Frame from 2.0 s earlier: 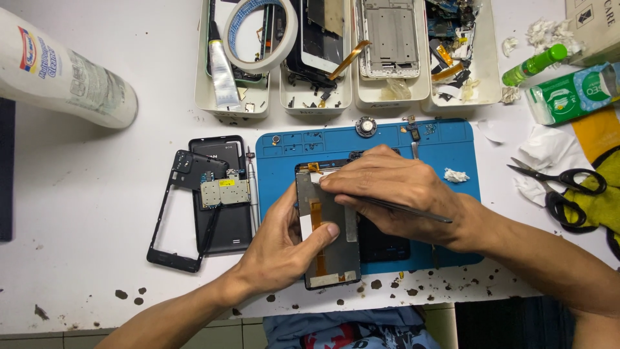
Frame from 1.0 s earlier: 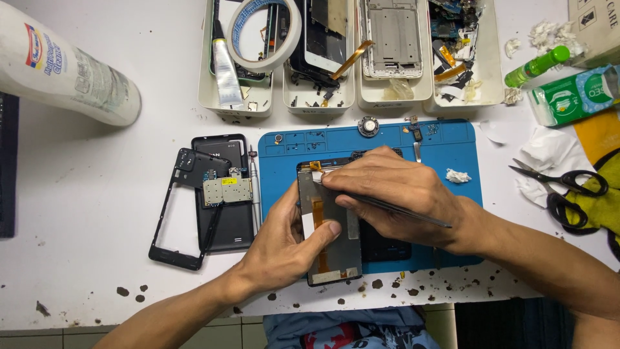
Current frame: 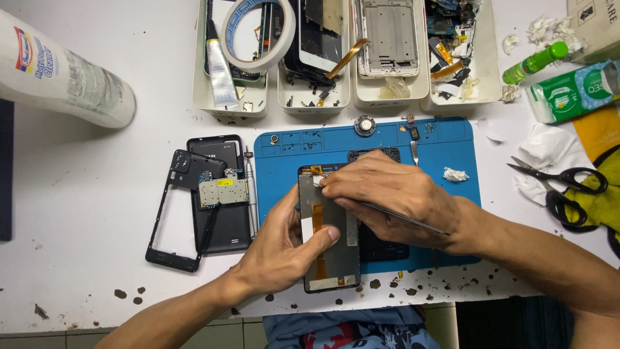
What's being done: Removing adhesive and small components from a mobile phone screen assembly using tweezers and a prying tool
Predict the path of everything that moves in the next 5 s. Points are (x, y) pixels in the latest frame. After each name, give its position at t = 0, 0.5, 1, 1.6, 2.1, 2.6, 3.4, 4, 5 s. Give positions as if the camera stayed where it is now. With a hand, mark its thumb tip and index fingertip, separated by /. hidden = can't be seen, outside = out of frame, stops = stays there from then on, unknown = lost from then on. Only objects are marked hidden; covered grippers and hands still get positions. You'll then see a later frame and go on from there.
right hand: (338, 202)/(327, 192) (343, 205)/(330, 195) (341, 214)/(329, 189) (340, 210)/(323, 190) stops

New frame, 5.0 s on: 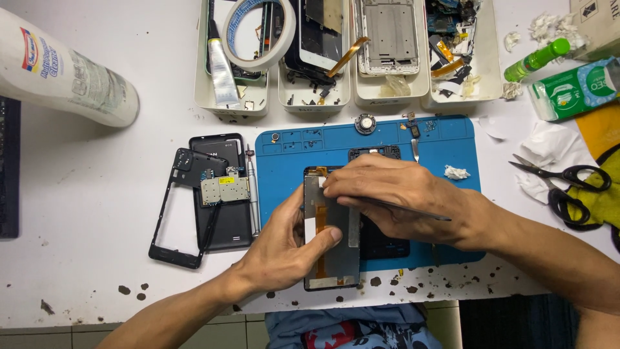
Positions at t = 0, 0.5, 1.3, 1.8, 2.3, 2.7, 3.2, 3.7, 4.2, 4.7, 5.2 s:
phone screen assembly with orange flex cable: (331, 228) (331, 227) (332, 227) (330, 227) (331, 227) (330, 226) (331, 227) (327, 230) (332, 260) stops
black tweezers: (395, 206) (396, 207) (398, 203) (396, 212) (398, 206) (394, 212) (397, 208) (442, 182) (435, 246) (420, 252) (421, 264)
small white adhesive backing strip: (323, 182) (322, 181) (323, 182) (321, 181) (322, 180) (320, 181) (321, 180) (327, 180) (328, 210) (326, 216) (326, 216)
left hand: (338, 228)/(343, 191) (337, 227)/(341, 190) (339, 228)/(342, 194) (337, 227)/(342, 189) (337, 227)/(341, 192) (337, 227)/(341, 189) (338, 226)/(341, 193) (335, 229)/(338, 190) (342, 250)/(341, 214) (342, 253)/(339, 218) (341, 254)/(339, 219)
right hand: (343, 206)/(327, 194) (344, 211)/(326, 186) (345, 206)/(329, 189) (343, 213)/(327, 188) (345, 205)/(328, 191) (343, 211)/(327, 189) (345, 203)/(328, 188) (376, 191)/(363, 171) (380, 242)/(364, 214) (369, 244)/(353, 221) (367, 250)/(354, 228)

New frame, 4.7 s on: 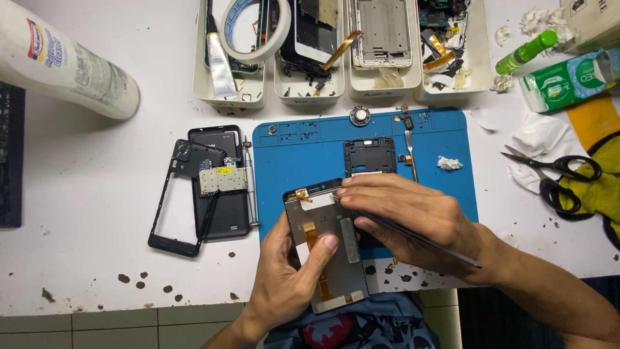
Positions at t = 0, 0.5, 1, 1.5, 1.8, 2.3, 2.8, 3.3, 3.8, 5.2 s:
black tweezers: (407, 232) (408, 243) (405, 233) (409, 222) (411, 219) (413, 215) (418, 223) (420, 215) (427, 219) (429, 238)
right hand: (358, 225)/(343, 203) (357, 232)/(344, 210) (358, 229)/(345, 203) (361, 221)/(345, 201) (364, 220)/(347, 205) (365, 219)/(346, 209) (369, 226)/(352, 204) (369, 218)/(351, 208) (377, 221)/(360, 202) (375, 234)/(356, 216)

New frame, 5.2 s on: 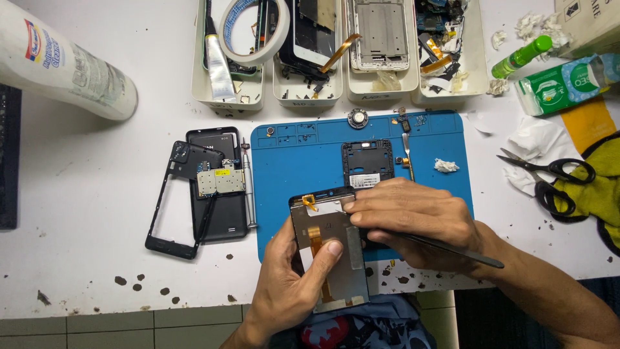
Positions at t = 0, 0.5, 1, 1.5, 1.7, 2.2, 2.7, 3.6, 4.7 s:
phone screen assembly with orange flex cable: (329, 250) (330, 252) (348, 253) (336, 251) (331, 245) (323, 231) (339, 233) (343, 244) (344, 238)
black tweezers: (426, 240) (450, 220) (404, 201) (429, 184) (428, 164) (425, 178) (411, 227) (407, 221) (408, 223)
small white adhesive backing strip: (325, 207) (327, 208) (349, 211) (334, 206) (325, 200) (313, 188) (321, 190) hidden hidden
left hand: (337, 242)/(338, 214) (338, 243)/(339, 216) (358, 243)/(359, 219) (345, 240)/(345, 213) (337, 234)/(340, 209) (330, 223)/(331, 196) (311, 217)/(299, 155) (334, 201)/(338, 164) (336, 203)/(340, 161)
right hand: (373, 236)/(354, 218) (404, 220)/(382, 198) (367, 201)/(369, 188) (401, 193)/(378, 163) (444, 140)/(375, 154) (381, 191)/(374, 169) (358, 229)/(348, 220) (358, 225)/(350, 228) (356, 223)/(350, 227)

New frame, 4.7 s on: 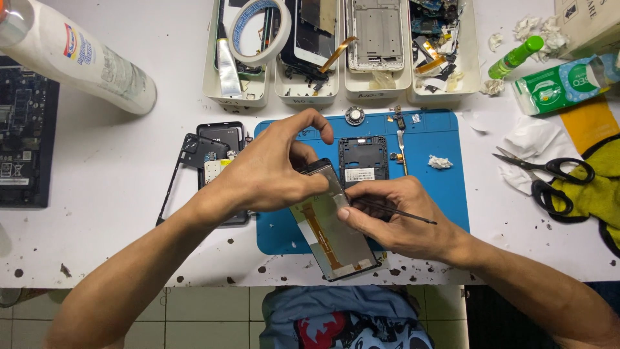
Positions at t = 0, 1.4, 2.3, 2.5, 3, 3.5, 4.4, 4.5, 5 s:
phone screen assembly with orange flex cable: (331, 221) (330, 203) (345, 187) (338, 183) (335, 174) (331, 170) (318, 194) stops
black tweezers: (392, 209) (402, 204) (397, 195) (403, 192) (410, 188) (421, 161) (417, 119) (416, 119) (412, 124)
small white adhesive backing strip: hidden (323, 161) (332, 145) (334, 141) (338, 131) (336, 123) (322, 142) stops
left hand: (324, 186)/(330, 150) (318, 152)/(316, 132) (337, 169)/(322, 149) (317, 135)/(306, 127) (352, 176)/(345, 156) (327, 166)/(331, 141) (325, 188)/(335, 179) (324, 186)/(334, 177) (324, 188)/(331, 182)
right hand: (344, 208)/(338, 211) (347, 202)/(343, 198) (348, 188)/(349, 185) (351, 183)/(348, 181) (358, 174)/(351, 163) (373, 192)/(383, 115) (372, 157)/(361, 128) (371, 160)/(360, 128) (363, 161)/(357, 144)

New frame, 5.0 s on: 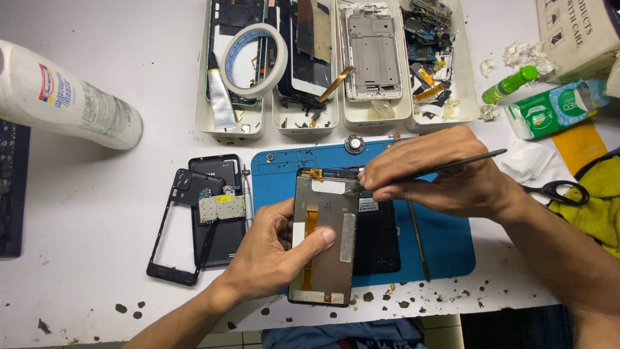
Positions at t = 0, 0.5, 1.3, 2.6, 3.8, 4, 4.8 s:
phone screen assembly with orange flex cable: (324, 237) (324, 236) (331, 240) (325, 224) (329, 188) (334, 194) (336, 288)
black tweezers: (426, 171) (423, 170) (412, 196) (516, 170) (431, 186) (431, 186) (385, 238)
small white adhesive backing strip: (328, 187) (327, 188) (338, 194) (455, 153) (498, 167) stops
left hand: (333, 232)/(337, 222) (332, 230)/(334, 227) (339, 235)/(342, 229) (332, 221)/(333, 191) (262, 202)/(307, 180) (258, 212)/(314, 174) (351, 268)/(354, 263)
right hand: (375, 206)/(369, 189) (371, 201)/(365, 182) (375, 217)/(366, 199) (467, 169)/(468, 160) (347, 286)/(395, 180) (344, 261)/(388, 175) (402, 247)/(340, 224)

